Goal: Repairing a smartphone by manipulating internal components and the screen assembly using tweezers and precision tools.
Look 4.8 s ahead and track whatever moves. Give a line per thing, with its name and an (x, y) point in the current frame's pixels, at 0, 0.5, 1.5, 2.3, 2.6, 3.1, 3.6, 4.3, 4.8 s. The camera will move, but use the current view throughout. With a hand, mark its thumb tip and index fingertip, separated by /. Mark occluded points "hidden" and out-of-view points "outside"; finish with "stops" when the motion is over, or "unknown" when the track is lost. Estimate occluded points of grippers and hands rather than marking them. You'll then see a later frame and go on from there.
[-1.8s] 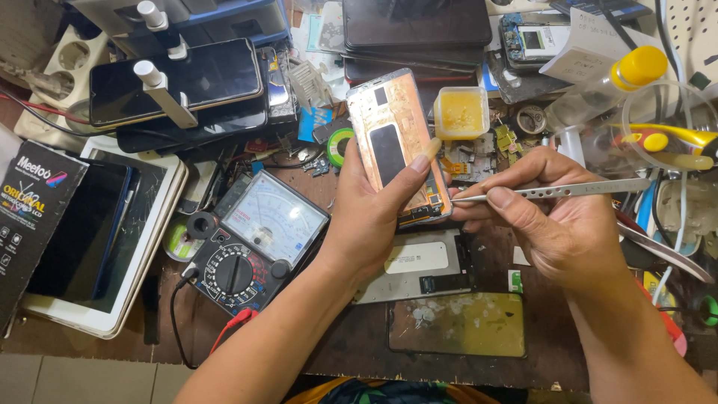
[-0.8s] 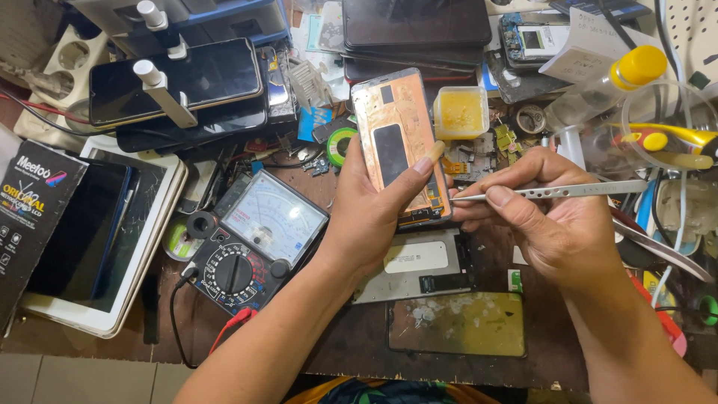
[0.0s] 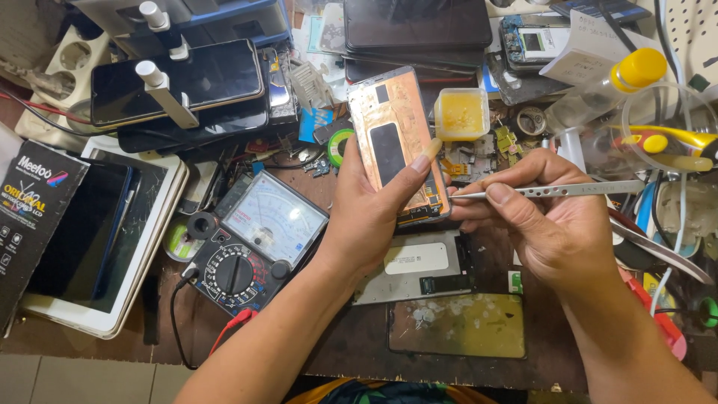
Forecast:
copper-backed phone screen assembly: (398, 145) (401, 144) (399, 147) (391, 137) (392, 139) (415, 146) (429, 157) stops
slim perforated metal blade tool: (549, 191) (551, 196) (550, 193) (569, 184) (570, 188) (580, 188) (580, 188) (581, 185) (583, 179)
left hand: (422, 161)/(398, 130) (429, 163)/(404, 125) (423, 160)/(400, 133) (414, 150)/(389, 126) (410, 147)/(389, 118) (434, 163)/(421, 126) (445, 175)/(430, 143) stops
right hand: (493, 191)/(500, 187) (491, 198)/(492, 196) (491, 192)/(498, 188) (529, 169)/(512, 173) (501, 180)/(505, 170) (506, 179)/(513, 173) (500, 176)/(496, 175) (498, 176)/(495, 183) (502, 174)/(496, 184)

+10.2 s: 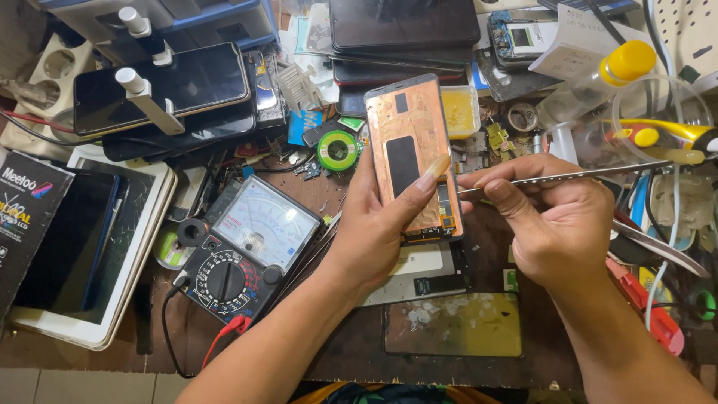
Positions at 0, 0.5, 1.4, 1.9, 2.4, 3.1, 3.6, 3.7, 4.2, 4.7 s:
right hand: (485, 177)/(481, 186) (488, 174)/(483, 177) (486, 179)/(482, 188) (489, 173)/(486, 175) (491, 171)/(487, 171) (491, 173)/(486, 175) (489, 176)/(481, 181) (489, 177)/(480, 185) (489, 174)/(485, 173) (487, 177)/(480, 185)

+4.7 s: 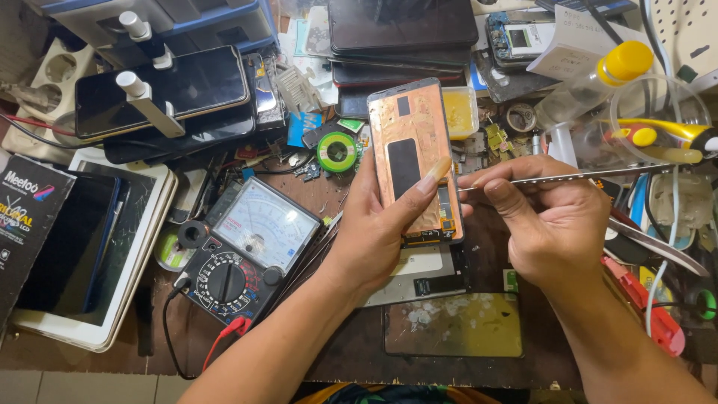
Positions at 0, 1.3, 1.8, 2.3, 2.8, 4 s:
copper-backed phone screen assembly: (416, 162) (411, 157) (410, 157) (414, 159) (458, 154) (409, 154)
slim perforated metal blade tool: (565, 177) (562, 179) (563, 181) (568, 189) (599, 187) (565, 196)
left hand: (434, 180)/(417, 136) (429, 177)/(414, 133) (429, 176)/(414, 132) (429, 177)/(414, 139) (419, 186)/(434, 158) (432, 179)/(414, 134)
right hand: (485, 178)/(479, 186) (484, 184)/(477, 190) (485, 179)/(478, 183) (495, 176)/(489, 172) (520, 162)/(512, 161) (483, 180)/(480, 176)

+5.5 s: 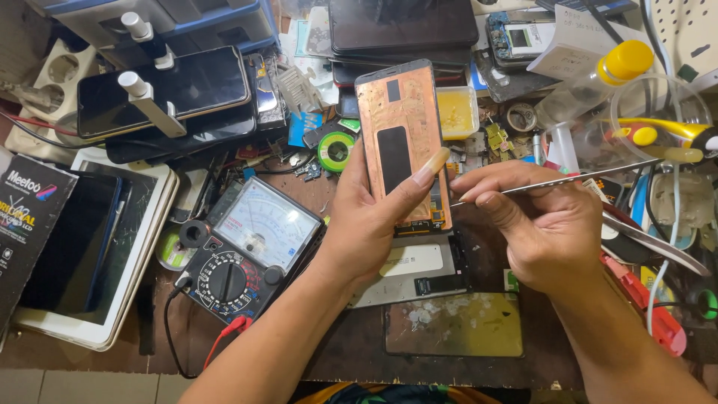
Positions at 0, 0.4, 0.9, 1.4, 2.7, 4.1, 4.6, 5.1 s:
copper-backed phone screen assembly: (405, 148) (404, 146) (400, 141) (397, 133) (408, 145) stops
slim perforated metal blade tool: (555, 182) (563, 183) (539, 219) (533, 218) (549, 185) (556, 181) stops
left hand: (429, 171)/(410, 128) (429, 170)/(407, 123) (426, 169)/(402, 119) (443, 184)/(454, 158) (440, 175)/(432, 154) (432, 175)/(429, 153) (434, 179)/(430, 152) (432, 175)/(428, 147)
right hand: (478, 189)/(475, 198) (487, 178)/(475, 181) (445, 208)/(450, 207) (444, 201)/(439, 199) (485, 175)/(483, 166) (480, 176)/(473, 175) (485, 183)/(478, 186) (483, 186)/(477, 187)

